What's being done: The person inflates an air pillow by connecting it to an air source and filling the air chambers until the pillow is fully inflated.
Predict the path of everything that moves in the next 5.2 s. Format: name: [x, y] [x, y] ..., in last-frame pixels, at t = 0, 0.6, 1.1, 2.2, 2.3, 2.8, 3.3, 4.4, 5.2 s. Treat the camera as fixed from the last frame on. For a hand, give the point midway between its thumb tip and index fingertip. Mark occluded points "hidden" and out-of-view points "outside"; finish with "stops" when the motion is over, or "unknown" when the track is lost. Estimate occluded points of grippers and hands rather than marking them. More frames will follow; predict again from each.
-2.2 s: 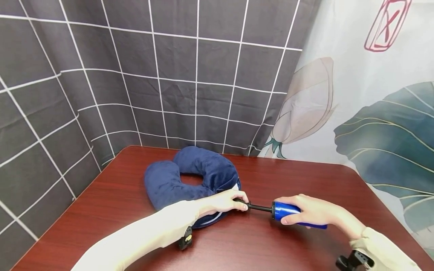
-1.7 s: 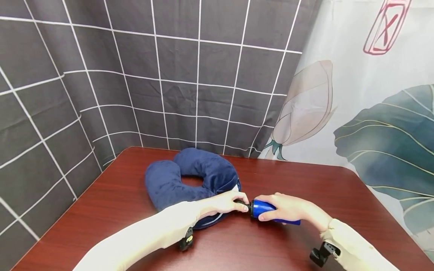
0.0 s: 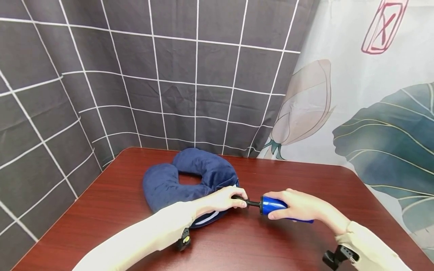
blue hand air pump: [278, 208] [271, 204] [299, 208] [267, 202] [267, 202] [280, 204] [302, 208] [265, 200] [300, 207]
right hand: [269, 208] [264, 205] [293, 209] [259, 203] [257, 203] [273, 205] [295, 210] [257, 202] [295, 208]

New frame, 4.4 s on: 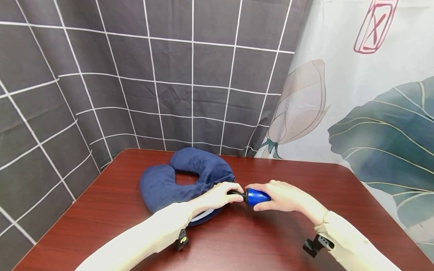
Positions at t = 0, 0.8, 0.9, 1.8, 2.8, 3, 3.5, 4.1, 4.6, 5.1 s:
blue hand air pump: [262, 199] [296, 204] [298, 205] [264, 198] [298, 201] [294, 202] [269, 199] [273, 197] [300, 202] [284, 202]
right hand: [255, 201] [291, 205] [295, 206] [258, 199] [294, 203] [290, 204] [263, 200] [269, 198] [295, 203] [279, 203]

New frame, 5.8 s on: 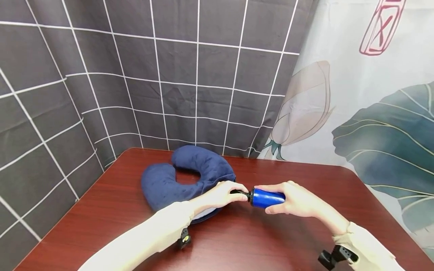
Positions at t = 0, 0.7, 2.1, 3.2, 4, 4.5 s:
blue hand air pump: [269, 199] [301, 204] [269, 198] [308, 201] [273, 194] [270, 196]
right hand: [264, 200] [300, 205] [263, 198] [305, 201] [266, 194] [264, 198]

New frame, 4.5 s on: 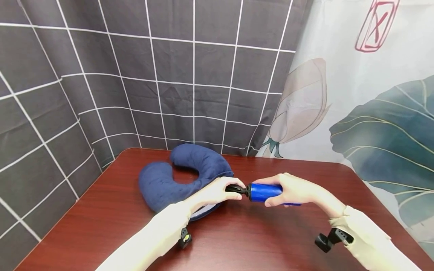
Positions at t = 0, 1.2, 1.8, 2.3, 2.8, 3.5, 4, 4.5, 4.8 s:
blue hand air pump: [267, 193] [294, 192] [265, 190] [275, 191] [297, 191] [297, 191] [271, 189] [272, 187] [283, 187]
right hand: [262, 195] [291, 194] [260, 191] [272, 192] [297, 191] [295, 191] [267, 189] [268, 188] [282, 187]

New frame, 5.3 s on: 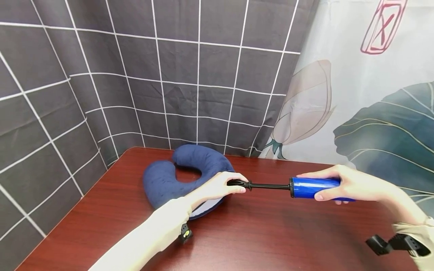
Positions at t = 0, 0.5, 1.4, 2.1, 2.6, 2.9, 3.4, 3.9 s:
blue hand air pump: [309, 188] [293, 186] [276, 189] [307, 189] [300, 189] [281, 187] [270, 189] [284, 192]
right hand: [311, 188] [292, 186] [274, 190] [310, 189] [299, 188] [279, 187] [267, 189] [287, 193]

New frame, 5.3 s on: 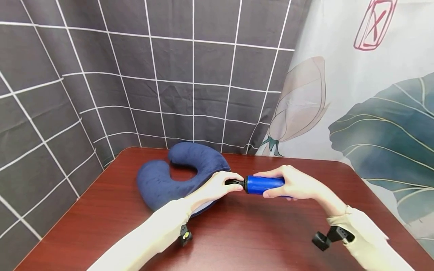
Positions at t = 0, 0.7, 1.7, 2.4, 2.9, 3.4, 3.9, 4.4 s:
blue hand air pump: [264, 186] [273, 186] [312, 188] [293, 181] [264, 182] [266, 183] [267, 183] [266, 187]
right hand: [264, 188] [272, 188] [321, 186] [295, 182] [265, 183] [265, 183] [263, 185] [257, 186]

